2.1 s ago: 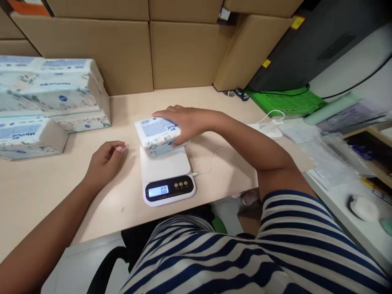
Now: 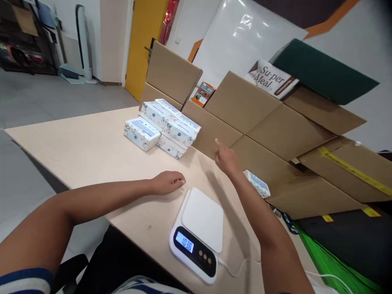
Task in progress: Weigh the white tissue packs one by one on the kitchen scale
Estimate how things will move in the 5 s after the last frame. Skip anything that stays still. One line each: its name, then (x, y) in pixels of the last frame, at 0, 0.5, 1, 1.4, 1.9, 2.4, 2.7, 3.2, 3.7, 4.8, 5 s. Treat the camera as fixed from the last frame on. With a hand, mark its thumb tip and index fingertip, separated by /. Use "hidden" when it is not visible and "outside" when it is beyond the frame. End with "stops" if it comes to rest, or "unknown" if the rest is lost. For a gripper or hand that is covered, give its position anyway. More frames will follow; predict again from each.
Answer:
white tissue pack: (142, 133) (142, 133) (132, 138) (194, 157) (224, 210) (236, 214) stops
left hand: (184, 182)/(183, 186) (184, 185)/(186, 190) (181, 187)/(185, 185) (185, 185)/(182, 189) (191, 182)/(184, 183) (193, 181)/(186, 183) (192, 180)/(186, 182) (193, 181)/(186, 183) (193, 182)/(186, 184) (191, 183)/(183, 183) (189, 181)/(183, 181)
right hand: (218, 152)/(213, 142) (139, 146)/(144, 132) (129, 154)/(135, 130) (190, 186)/(206, 140) (223, 239)/(222, 199) (251, 255)/(249, 206) (266, 264)/(266, 217) (266, 257)/(263, 217) (266, 250)/(263, 214) (235, 248)/(273, 210) (227, 235)/(251, 197)

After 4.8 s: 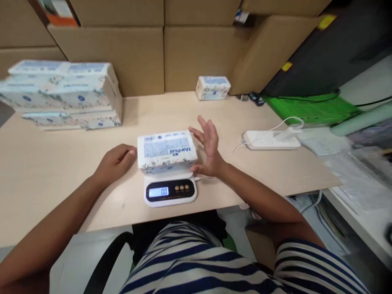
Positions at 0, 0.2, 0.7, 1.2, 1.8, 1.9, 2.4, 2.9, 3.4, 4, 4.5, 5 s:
white tissue pack: (167, 152) (167, 152) (186, 120) (216, 64) (219, 70) (218, 70) (216, 71) (213, 70) (216, 78) stops
white tissue pack: (81, 92) (81, 92) (81, 92) (81, 92) (81, 92) (81, 92) (81, 92) (81, 92) (81, 92) (81, 92) (89, 100) (91, 100)
left hand: (136, 148)/(137, 152) (133, 148)/(136, 150) (131, 146)/(134, 148) (134, 149)/(136, 152) (133, 149)/(137, 153) (134, 149)/(137, 153) (134, 148)/(137, 153) (134, 148)/(137, 153) (136, 151)/(140, 155) (140, 154)/(144, 155) (141, 155)/(145, 156) unknown
right hand: (193, 174)/(210, 115) (185, 168)/(197, 114) (194, 139)/(197, 115) (217, 68)/(234, 45) (206, 82)/(210, 66) (202, 84)/(208, 67) (200, 79)/(205, 69) (200, 79)/(204, 68) (200, 75)/(202, 60) (83, 86)/(94, 77) (78, 106)/(91, 86) (94, 118)/(90, 86)

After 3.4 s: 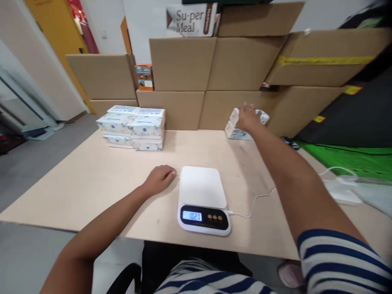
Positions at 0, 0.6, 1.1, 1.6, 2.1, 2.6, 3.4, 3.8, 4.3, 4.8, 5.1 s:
white tissue pack: (147, 126) (147, 126) (146, 130) (147, 130) (147, 123) (204, 175) (213, 175) stops
right hand: (232, 120)/(235, 110) (150, 121)/(155, 116) (141, 133)/(150, 121) (147, 142)/(149, 121) (152, 139)/(148, 111) (205, 193)/(202, 158) (244, 181)/(248, 151) (247, 167)/(217, 158) (244, 172)/(203, 159) (261, 161)/(233, 158) (269, 160)/(249, 154)

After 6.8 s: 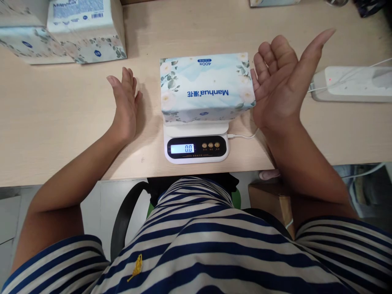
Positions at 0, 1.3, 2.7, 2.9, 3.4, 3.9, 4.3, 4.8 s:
white tissue pack: (206, 87) (266, 6) outside stops
white tissue pack: (87, 31) (87, 31) (95, 50) (98, 52) (94, 74) (178, 76) (202, 98) (201, 88)
left hand: (105, 70)/(123, 65) (101, 73)/(112, 61) (134, 88)/(152, 91) (140, 92)/(156, 96) (158, 111)/(164, 106) (155, 104)/(158, 97) (152, 104)/(157, 113) (153, 101)/(160, 103)
right hand: (328, 22)/(267, 36) (267, 19)/outside (80, 52)/(87, 27) (87, 62)/(90, 33) (106, 92)/(85, 50) (196, 118)/(174, 32) (210, 119)/(201, 72) (258, 106)/(268, 21)

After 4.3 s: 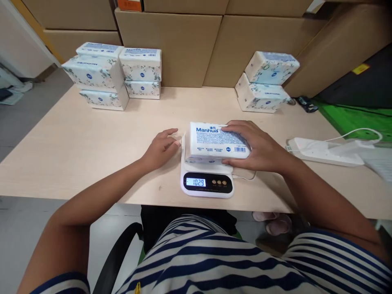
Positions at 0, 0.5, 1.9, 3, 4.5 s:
white tissue pack: (217, 145) (219, 139) (219, 139) (309, 73) hidden
left hand: (177, 143)/(179, 149) (180, 141)/(183, 143) (180, 137)/(182, 140) (175, 138)/(178, 138) (174, 139)/(178, 139)
right hand: (222, 160)/(217, 129) (258, 156)/(257, 114) (270, 145)/(272, 110) (288, 87)/(337, 58) unknown

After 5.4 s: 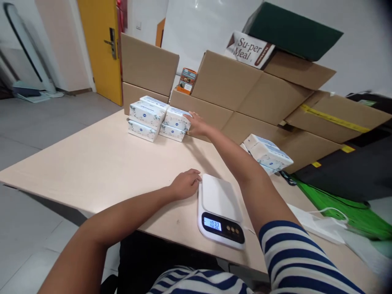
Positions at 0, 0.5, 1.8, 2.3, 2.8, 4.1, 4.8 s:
white tissue pack: (178, 119) (176, 122) (240, 185) (229, 193) (229, 194) (238, 190) (238, 190)
left hand: (194, 182)/(201, 183) (193, 182)/(197, 180) (192, 174)/(193, 176) (198, 181)/(195, 177) (201, 192)/(199, 180) (200, 171)/(200, 171) (198, 170)/(200, 170)
right hand: (187, 135)/(182, 116) (173, 132)/(178, 116) (240, 207)/(240, 162) (232, 210)/(227, 170) (231, 211)/(225, 175) (277, 186)/(270, 165) (293, 193)/(268, 167)

